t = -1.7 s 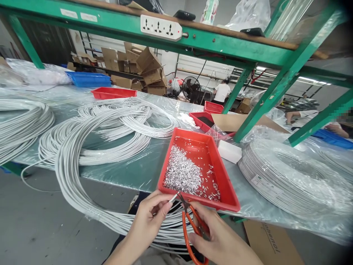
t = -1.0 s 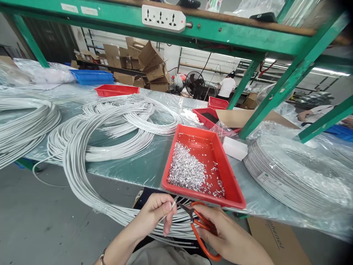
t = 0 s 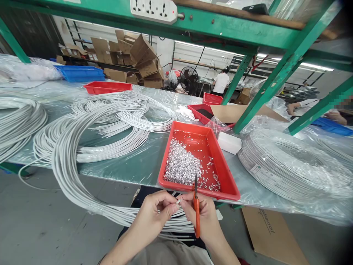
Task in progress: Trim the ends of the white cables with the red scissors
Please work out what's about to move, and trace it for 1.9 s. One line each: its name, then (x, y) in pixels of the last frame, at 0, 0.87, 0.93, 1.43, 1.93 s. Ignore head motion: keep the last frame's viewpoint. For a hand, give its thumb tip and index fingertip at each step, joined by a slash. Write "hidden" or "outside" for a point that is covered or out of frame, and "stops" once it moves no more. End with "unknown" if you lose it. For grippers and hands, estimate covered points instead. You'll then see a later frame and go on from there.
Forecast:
red-handled scissors: (196, 206) (195, 198) (192, 196) (192, 203) (192, 216)
white cable: (178, 202) (178, 207) (178, 206) (174, 211) (175, 214)
left hand: (180, 203)/(177, 211) (181, 206)/(175, 211) (181, 207)/(175, 212) (175, 207)/(174, 222) (175, 210)/(172, 225)
right hand: (177, 203)/(179, 206) (180, 197)/(186, 210) (180, 195)/(185, 209) (175, 206)/(176, 217) (174, 219)/(183, 223)

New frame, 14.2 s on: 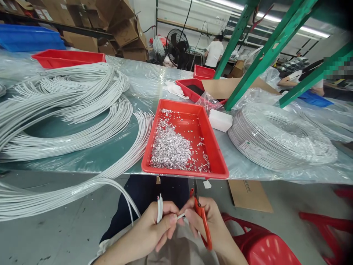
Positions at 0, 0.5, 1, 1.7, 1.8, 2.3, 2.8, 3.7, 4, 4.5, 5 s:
red-handled scissors: (199, 211) (202, 208) (205, 214) (204, 212) (203, 210) (209, 158) (210, 206) (230, 207) (210, 191) (218, 204) (211, 191)
small bunch of white cables: (160, 212) (162, 215) (159, 211) (161, 211) (162, 211) (177, 186) (176, 185) (182, 187) (187, 196) (183, 197) (187, 195)
left hand: (179, 212)/(180, 226) (184, 212)/(180, 222) (181, 214)/(178, 225) (182, 212)/(179, 215) (184, 216)/(181, 220) (184, 195)/(186, 200) (193, 188)/(188, 196) (196, 196)/(194, 208) (202, 207)/(195, 213) (197, 204)/(191, 211) (199, 206)/(192, 209)
right hand: (186, 211)/(183, 217) (185, 207)/(188, 217) (182, 217)/(180, 219) (182, 208)/(179, 214) (186, 203)/(182, 210) (202, 164)/(203, 151) (209, 224)/(199, 191) (211, 209)/(202, 196) (204, 190)/(199, 206) (196, 202)/(196, 206) (201, 191)/(204, 212)

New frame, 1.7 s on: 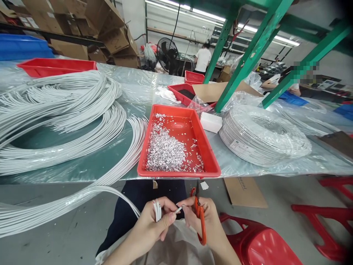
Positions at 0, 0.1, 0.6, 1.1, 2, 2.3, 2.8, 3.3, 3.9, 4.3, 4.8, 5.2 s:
red-handled scissors: (199, 209) (198, 208) (200, 158) (204, 203) (221, 202) (202, 188) (211, 200) (204, 189) (212, 174) (222, 175) (211, 162) (205, 201)
small bunch of white cables: (158, 213) (159, 212) (173, 187) (171, 186) (177, 188) (181, 196) (178, 197) (182, 194) (177, 188) (177, 189) (180, 178) (171, 189)
left hand: (178, 212)/(176, 215) (180, 215)/(178, 220) (179, 195)/(182, 200) (187, 187)/(183, 196) (190, 195)/(189, 206) (195, 204)/(190, 211) (191, 202)/(187, 210) (194, 204)/(187, 208) (188, 192)/(186, 200) (188, 195)/(188, 203) (184, 180)/(189, 184) (188, 188)/(186, 190)
right hand: (178, 207)/(176, 214) (181, 203)/(178, 210) (195, 165)/(195, 152) (203, 220)/(194, 191) (205, 205)/(197, 194) (196, 188)/(193, 204) (190, 200)/(190, 205) (195, 189)/(198, 209) (194, 173)/(195, 174) (202, 172)/(205, 184) (205, 170)/(202, 155) (206, 215)/(193, 190)

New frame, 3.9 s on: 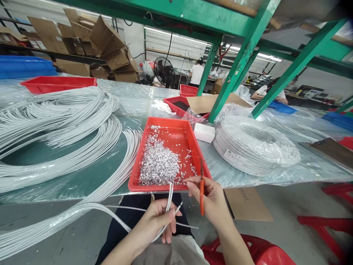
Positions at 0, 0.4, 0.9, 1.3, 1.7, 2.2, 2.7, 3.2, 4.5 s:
red-handled scissors: (202, 188) (212, 188) (201, 174) (196, 217) (195, 219) (203, 212) (203, 206) (201, 211) (199, 207)
small bunch of white cables: (169, 203) (169, 205) (171, 192) (162, 204) (161, 206) (166, 211) (170, 216) (168, 215) (167, 211)
left hand: (179, 208)/(179, 216) (179, 211)/(180, 219) (174, 195)/(181, 198) (178, 204)/(177, 205) (180, 204)/(177, 208) (183, 213)/(182, 224) (187, 216)/(182, 221) (179, 218)/(181, 231) (182, 208)/(178, 214)
right hand: (185, 187)/(186, 188) (192, 186)/(196, 198) (196, 183)/(193, 167) (197, 233)/(184, 205) (200, 230)/(189, 206) (189, 216)/(187, 213) (187, 207)/(190, 220) (183, 214)/(180, 220) (181, 207)/(183, 210)

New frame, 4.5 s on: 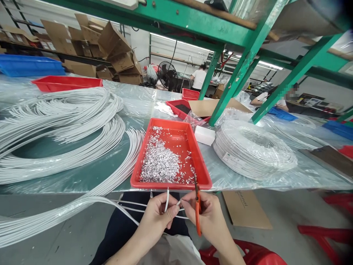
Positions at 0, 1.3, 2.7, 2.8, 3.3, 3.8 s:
red-handled scissors: (197, 204) (193, 216) (195, 222) (199, 220) (192, 208) (196, 213)
small bunch of white cables: (167, 206) (173, 199) (169, 214) (170, 207) (174, 206) (176, 213)
left hand: (181, 204)/(177, 210) (175, 198)/(176, 206) (173, 207)/(174, 221) (172, 202)/(174, 213) (178, 206)/(173, 214) (180, 216)/(173, 222)
right hand: (180, 203)/(182, 206) (198, 228)/(186, 202) (201, 230)/(187, 213) (199, 227)/(187, 213) (173, 204)/(178, 206) (173, 215)/(182, 215)

